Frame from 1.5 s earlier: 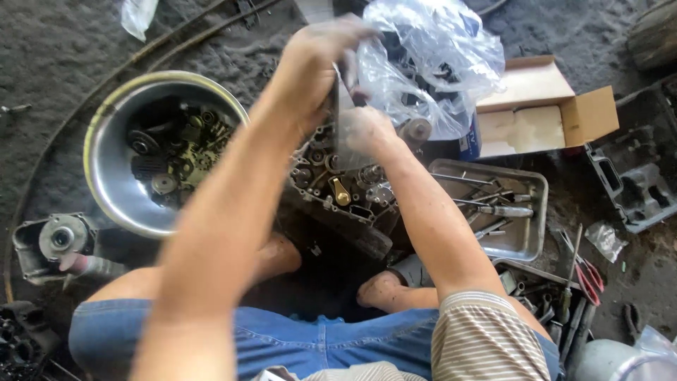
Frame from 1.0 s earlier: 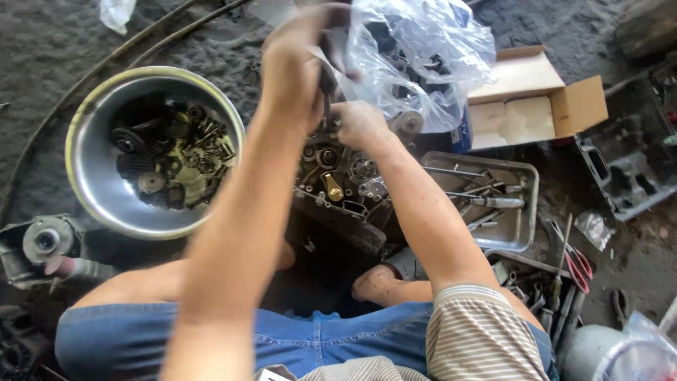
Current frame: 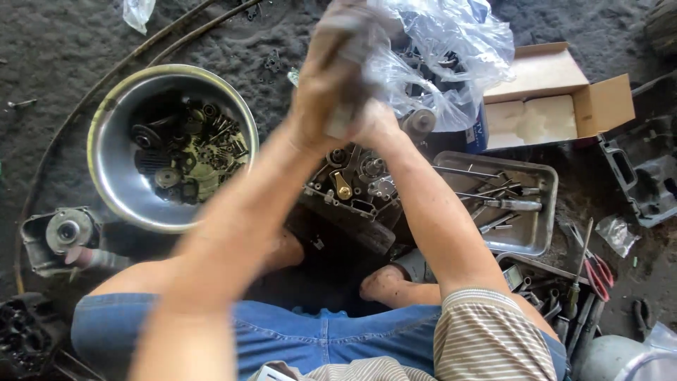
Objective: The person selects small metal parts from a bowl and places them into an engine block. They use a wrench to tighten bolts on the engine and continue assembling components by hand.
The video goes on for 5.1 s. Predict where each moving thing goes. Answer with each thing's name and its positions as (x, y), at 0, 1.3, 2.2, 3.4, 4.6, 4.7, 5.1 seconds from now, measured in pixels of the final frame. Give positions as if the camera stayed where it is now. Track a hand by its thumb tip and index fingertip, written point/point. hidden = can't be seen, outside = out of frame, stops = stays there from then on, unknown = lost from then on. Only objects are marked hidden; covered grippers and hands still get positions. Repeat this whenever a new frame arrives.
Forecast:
steel T-handle socket wrench: (347, 101) (324, 113) (328, 101) (356, 59) (351, 77) (351, 83) (324, 108)
engine block with starter motor: (347, 171) (354, 180) (351, 159) (357, 148) stops
left hand: (370, 75)/(381, 68) (341, 59)/(327, 29) (328, 20)/(305, 44) (329, 66)/(328, 59) (346, 49)/(325, 61) (350, 56)/(326, 65) (314, 79)/(301, 87)
right hand: (348, 127)/(351, 126) (352, 122)/(353, 116) (461, 214)/(468, 166) (367, 57)/(376, 44) (359, 105)/(336, 92) (357, 110)/(333, 93) (326, 119)/(299, 102)

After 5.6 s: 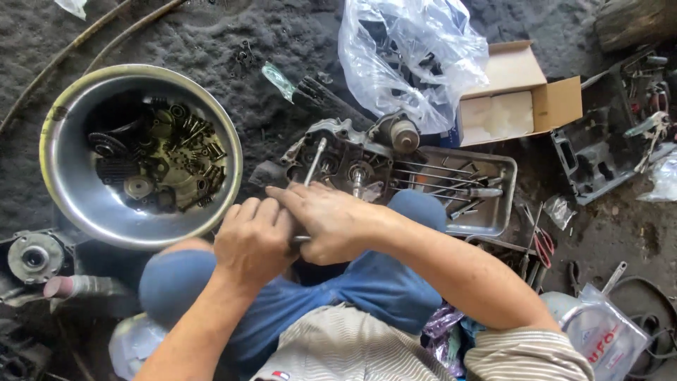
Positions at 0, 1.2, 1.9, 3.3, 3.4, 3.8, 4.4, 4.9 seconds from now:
steel T-handle socket wrench: (310, 178) (276, 209) (307, 162) (347, 134) (330, 153) (309, 165) (314, 167) (249, 204)
left hand: (287, 218)/(281, 229) (239, 234)/(249, 247) (295, 173)/(278, 166) unknown
right hand: (310, 250)/(270, 190) (303, 180)/(289, 184) (328, 181)/(323, 160) (355, 158)/(340, 192) (361, 166)/(346, 199) (289, 146)/(277, 148) (256, 177)/(249, 125) (375, 188)/(354, 165)

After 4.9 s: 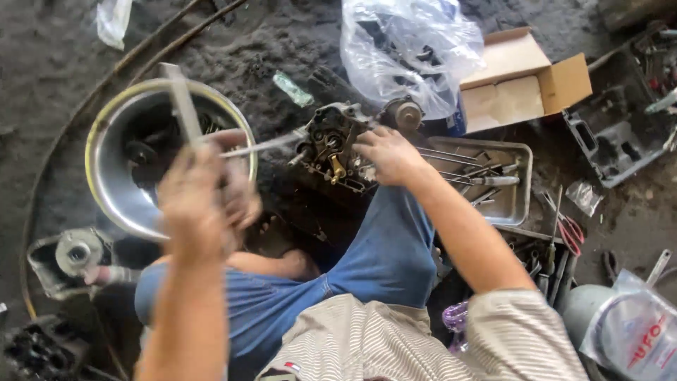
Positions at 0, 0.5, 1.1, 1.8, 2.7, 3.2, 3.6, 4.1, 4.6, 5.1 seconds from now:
steel T-handle socket wrench: (249, 149) (96, 231) (503, 245) (494, 201) (507, 184) stops
engine block with starter motor: (341, 146) (340, 152) (378, 158) (378, 158) (350, 149) (352, 159) (365, 162) (377, 168) (342, 162) (325, 162)
left hand: (214, 147)/(243, 138) (94, 227)/(127, 224) (413, 238)/(439, 218) (322, 216)/(321, 226) (283, 133)/(311, 163) (307, 137)/(312, 145) (337, 151)/(335, 150) (323, 134)/(338, 126) (312, 147)/(320, 137) (299, 145)/(301, 132)
right hand: (377, 165)/(356, 145) (353, 170)/(353, 150) (598, 260)/(577, 239) (494, 192)/(491, 192) (431, 167)/(429, 141) (416, 148)/(413, 116) (392, 160)/(393, 142) (411, 151)/(412, 140) (349, 157)/(353, 140) (352, 155)/(331, 137)

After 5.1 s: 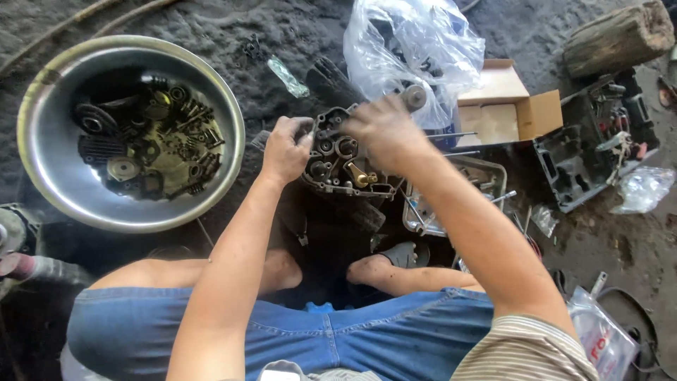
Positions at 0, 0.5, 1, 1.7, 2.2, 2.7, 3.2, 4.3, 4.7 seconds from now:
engine block with starter motor: (347, 153) (358, 139) (362, 137) (376, 137) (366, 139) (364, 141) (372, 138) (386, 141) (379, 140)
left hand: (311, 134)/(314, 120) (295, 122)/(294, 125) (283, 130)/(307, 130) (322, 127)/(315, 115) (303, 125)/(317, 123) (300, 125)/(313, 123) (361, 126)/(351, 120) (356, 148)/(350, 147) (323, 123)/(314, 106)
right hand: (371, 151)/(353, 128) (379, 169)/(370, 136) (374, 151)/(364, 142) (381, 159)/(371, 138) (374, 138)/(360, 104) (371, 134)/(363, 112) (388, 162)/(383, 126) (378, 164)/(374, 137) (378, 154)/(367, 141)

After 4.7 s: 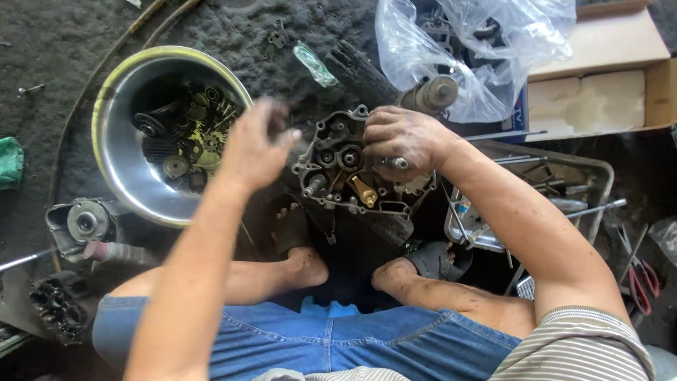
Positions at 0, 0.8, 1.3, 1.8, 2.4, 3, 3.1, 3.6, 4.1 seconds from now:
left hand: (303, 140)/(295, 119) (300, 143)/(305, 143) (355, 163)/(347, 167) (340, 172)/(333, 152) (354, 161)/(360, 160) (309, 150)/(309, 128) (326, 156)/(328, 140) (348, 161)/(339, 167) (353, 160)/(348, 157)
right hand: (373, 171)/(363, 154) (373, 166)/(365, 153) (377, 174)/(373, 155) (376, 169)/(372, 152) (374, 172)/(382, 154) (379, 166)/(370, 148) stops

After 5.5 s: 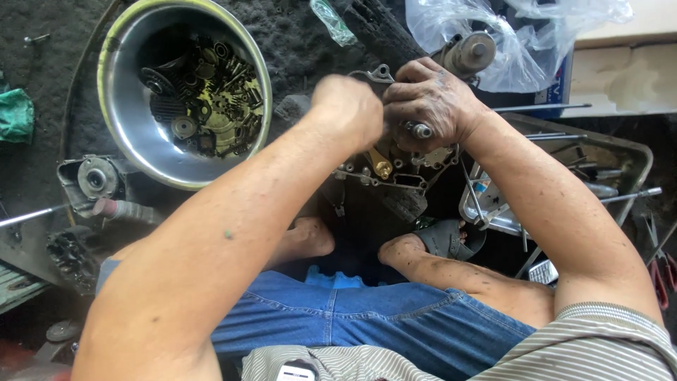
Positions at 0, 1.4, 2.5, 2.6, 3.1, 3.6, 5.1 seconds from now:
left hand: (378, 126)/(361, 129) (378, 106)/(343, 111) (323, 81)/(319, 78) (307, 82)/(319, 77) (304, 90)/(333, 92) (307, 90)/(336, 91) (306, 116)/(300, 145)
right hand: (397, 136)/(383, 117) (399, 135)/(383, 113) (424, 148)/(395, 82) (431, 139)/(398, 78) (397, 111)/(387, 65) (389, 105)/(385, 64) (400, 139)/(389, 120)

